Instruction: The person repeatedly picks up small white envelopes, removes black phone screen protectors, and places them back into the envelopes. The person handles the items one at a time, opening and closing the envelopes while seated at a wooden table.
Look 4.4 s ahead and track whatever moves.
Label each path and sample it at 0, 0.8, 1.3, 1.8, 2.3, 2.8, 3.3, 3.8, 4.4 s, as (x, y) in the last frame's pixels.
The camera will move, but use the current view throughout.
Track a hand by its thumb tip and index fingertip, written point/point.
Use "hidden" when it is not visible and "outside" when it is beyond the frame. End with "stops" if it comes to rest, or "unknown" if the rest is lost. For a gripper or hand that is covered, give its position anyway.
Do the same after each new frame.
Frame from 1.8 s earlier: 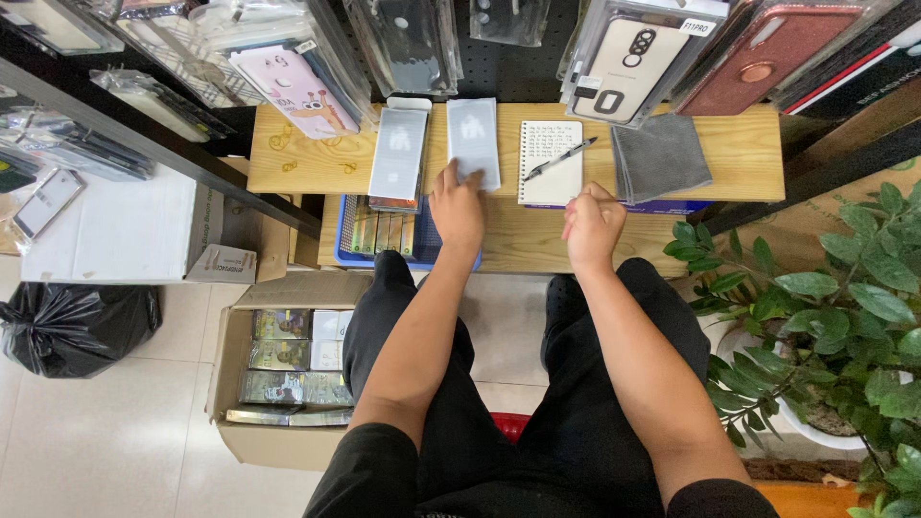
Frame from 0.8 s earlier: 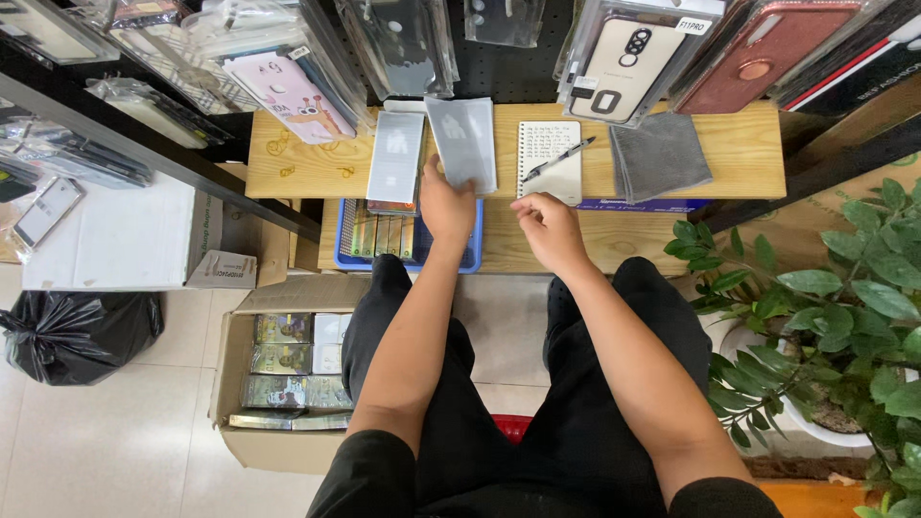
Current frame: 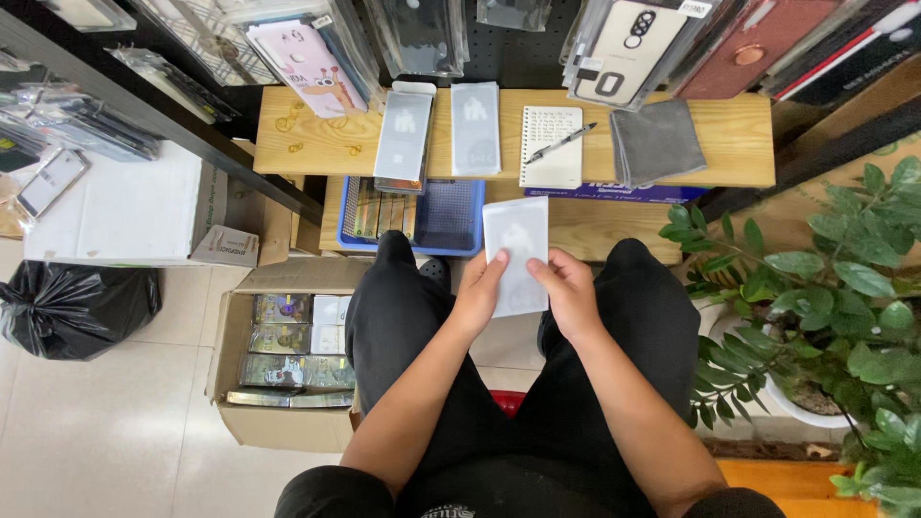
white translucent envelope: (517, 256) (510, 261) (492, 260) (501, 241) (503, 236) (513, 232) (504, 204) (504, 204) (525, 221)
black screen protector with gorilla print: hidden hidden hidden hidden hidden hidden hidden (504, 193) (526, 213)
left hand: (510, 251)/(520, 259) (493, 254)/(512, 251) (457, 248)/(529, 257) (462, 214)/(531, 223) (485, 196)/(526, 209) (487, 194)/(535, 203) (468, 183)/(539, 195) (469, 183)/(534, 190) (495, 198)/(543, 212)
right hand: (530, 260)/(528, 261) (527, 272)/(527, 274) (505, 303)/(504, 311) (553, 228)/(547, 222) (529, 233)/(527, 215) (539, 230)/(537, 218) (505, 257)/(546, 195) (512, 252)/(539, 200) (553, 216)/(552, 204)

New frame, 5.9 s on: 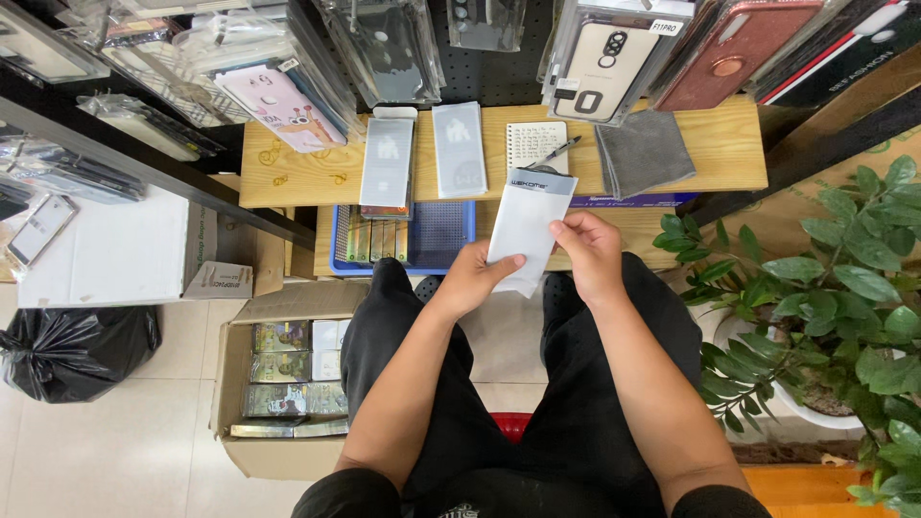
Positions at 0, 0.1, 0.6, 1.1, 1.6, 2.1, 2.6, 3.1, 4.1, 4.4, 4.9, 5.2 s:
white translucent envelope: (528, 232) (527, 233) (516, 255) (522, 265) (524, 278) (540, 294) (514, 279) (500, 264) (476, 240) (444, 224) (478, 235) (490, 242)
black screen protector with gorilla print: (530, 226) (528, 224) (519, 245) (526, 248) (538, 232) (628, 183) (518, 254) (501, 246) (476, 229) (446, 211) (480, 229) (494, 238)
left hand: (527, 258)/(526, 262) (524, 259)/(524, 263) (502, 231)/(543, 246) (505, 253)/(553, 252) (501, 249)/(570, 273) (517, 259)/(582, 289) (481, 226)/(556, 249) (460, 222)/(537, 237) (444, 212)/(492, 213) (413, 201)/(465, 191) (445, 216)/(488, 216) (464, 222)/(500, 226)
right hand: (553, 222)/(555, 227) (551, 225)/(553, 229) (556, 222)/(553, 213) (545, 189)/(548, 196) (600, 182)/(541, 153) (707, 147)/(653, 112) (568, 181)/(514, 182) (574, 179)/(563, 176) (484, 282)/(463, 228) (465, 315)/(441, 267) (501, 249)/(501, 187) (496, 252)/(492, 191)

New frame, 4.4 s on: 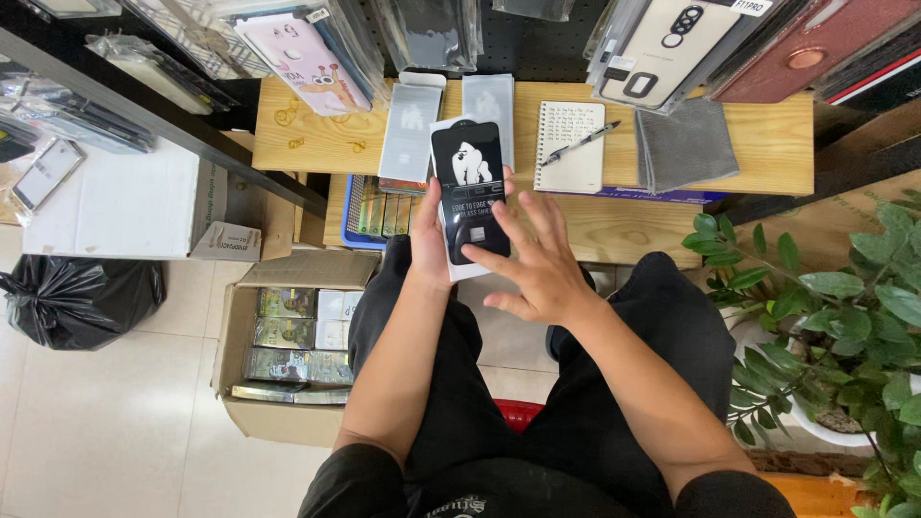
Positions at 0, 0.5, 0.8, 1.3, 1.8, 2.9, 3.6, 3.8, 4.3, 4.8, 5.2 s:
white translucent envelope: (469, 206) (503, 220) (515, 228) (475, 208) (463, 205) (460, 204) (507, 223) (498, 216) (507, 224) (518, 228) (518, 235)
black screen protector with gorilla print: (472, 191) (506, 214) (520, 224) (482, 198) (469, 193) (459, 189) (508, 216) (501, 208) (514, 218) (524, 223) (529, 230)
left hand: (438, 178)/(494, 172) (470, 196)/(515, 200) (490, 205)/(528, 212) (446, 175)/(502, 176) (434, 178)/(497, 167) (425, 178)/(473, 157) (474, 188)/(528, 203) (464, 182)/(519, 193) (477, 190)/(526, 204) (505, 197)/(541, 209) (511, 213)/(539, 205)
right hand: (484, 304)/(463, 251) (530, 238)/(536, 172) (523, 241)/(525, 175) (470, 307)/(449, 253) (480, 312)/(457, 263) (495, 296)/(475, 247) (548, 237)/(541, 176) (504, 290)/(482, 235) (503, 272)/(480, 226) (547, 244)/(541, 176) (529, 241)/(516, 178)

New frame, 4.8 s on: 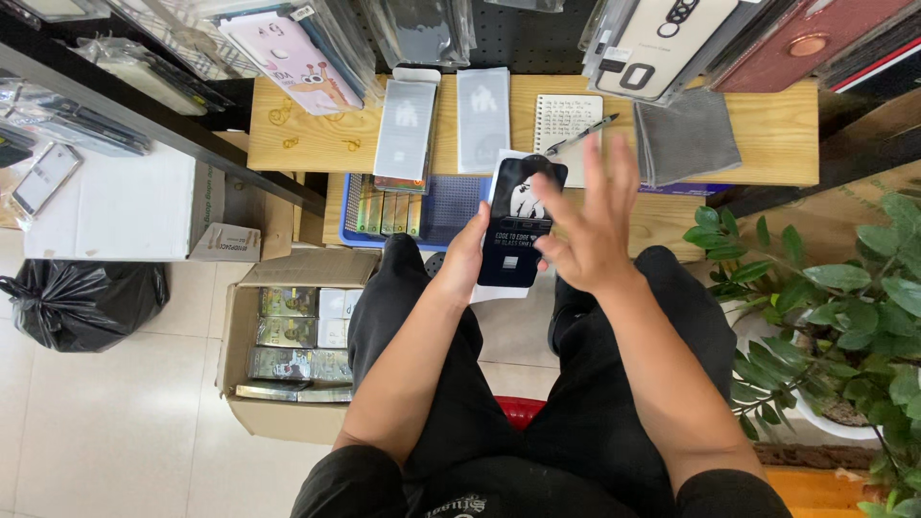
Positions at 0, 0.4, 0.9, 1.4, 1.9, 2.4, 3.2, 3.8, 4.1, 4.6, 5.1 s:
white translucent envelope: (514, 227) (514, 234) (518, 234) (513, 231) (509, 232) (483, 214) (458, 195) (456, 195) (460, 199) stops
black screen protector with gorilla print: (520, 222) (525, 228) (528, 227) (520, 224) (510, 223) (481, 199) (453, 179) (452, 181) (458, 183) (470, 188) (457, 184)
left hand: (499, 196)/(537, 207) (506, 212)/(536, 203) (525, 210)/(538, 194) (503, 214)/(539, 204) (479, 186)/(538, 203) (450, 175)/(502, 187) (420, 170)/(471, 158) (412, 163)/(467, 142) (422, 170)/(471, 148) (432, 175)/(489, 160) (412, 164)/(480, 149)
right hand: (542, 244)/(535, 174) (524, 241)/(510, 176) (540, 228)/(550, 152) (558, 215)/(554, 155) (547, 224)/(553, 157) (518, 250)/(508, 186) (512, 285)/(488, 224) (511, 283)/(488, 232) (503, 283)/(482, 236) (489, 300)/(468, 253) (520, 279)/(496, 233)

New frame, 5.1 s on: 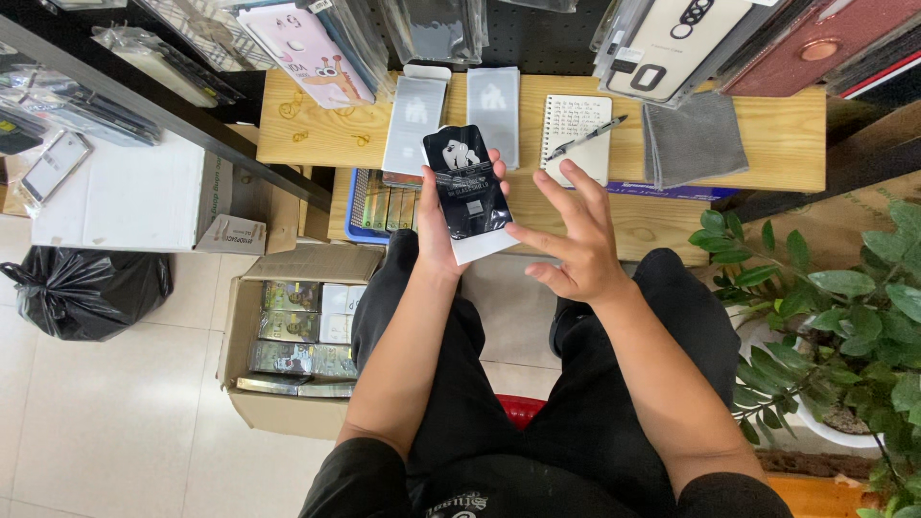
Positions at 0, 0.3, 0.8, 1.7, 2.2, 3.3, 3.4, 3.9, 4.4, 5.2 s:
white translucent envelope: (469, 199) (471, 201) (479, 203) (521, 225) (521, 225) (483, 211) (483, 210) (469, 206) (527, 213) (527, 210)
black screen protector with gorilla print: (466, 181) (480, 185) (495, 189) (540, 217) (540, 215) (495, 198) (490, 197) (467, 189) (543, 218) (564, 220)
left hand: (422, 160)/(489, 147) (449, 170)/(500, 156) (474, 178)/(486, 159) (547, 261)/(526, 167) (548, 262)/(530, 173) (477, 176)/(503, 176) (465, 173)/(505, 174) (434, 169)/(491, 154) (534, 235)/(537, 186) (552, 233)/(532, 173)
right hand: (527, 276)/(504, 230) (503, 294)/(482, 247) (521, 300)/(491, 245) (579, 257)/(534, 207) (560, 248)/(539, 186) (501, 314)/(480, 268) (503, 314)/(482, 268) (552, 276)/(525, 232) (564, 245)/(554, 176) (585, 204)/(585, 150)

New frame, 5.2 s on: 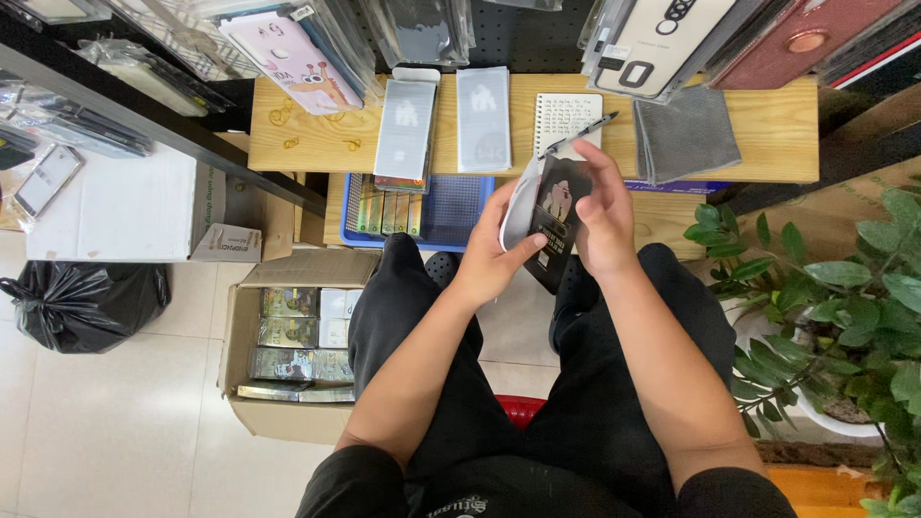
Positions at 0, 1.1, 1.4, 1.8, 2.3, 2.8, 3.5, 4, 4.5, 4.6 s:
white translucent envelope: (520, 211) (495, 224) (498, 222) (500, 223) stops
black screen protector with gorilla print: (557, 220) (583, 218) (583, 216) (584, 215) (587, 216) (584, 217) stops
left hand: (545, 233)/(524, 174) (490, 205)/(501, 182) (491, 206)/(505, 184) (491, 205)/(506, 183) (492, 206)/(511, 193) stops
right hand: (577, 204)/(576, 149) (644, 172)/(593, 142) (641, 168)/(589, 140) (642, 164)/(591, 136) (648, 166)/(595, 138) (645, 172)/(592, 141) (642, 167)/(591, 138) (639, 163)/(587, 136) (633, 166)/(580, 138) (631, 168)/(578, 141)

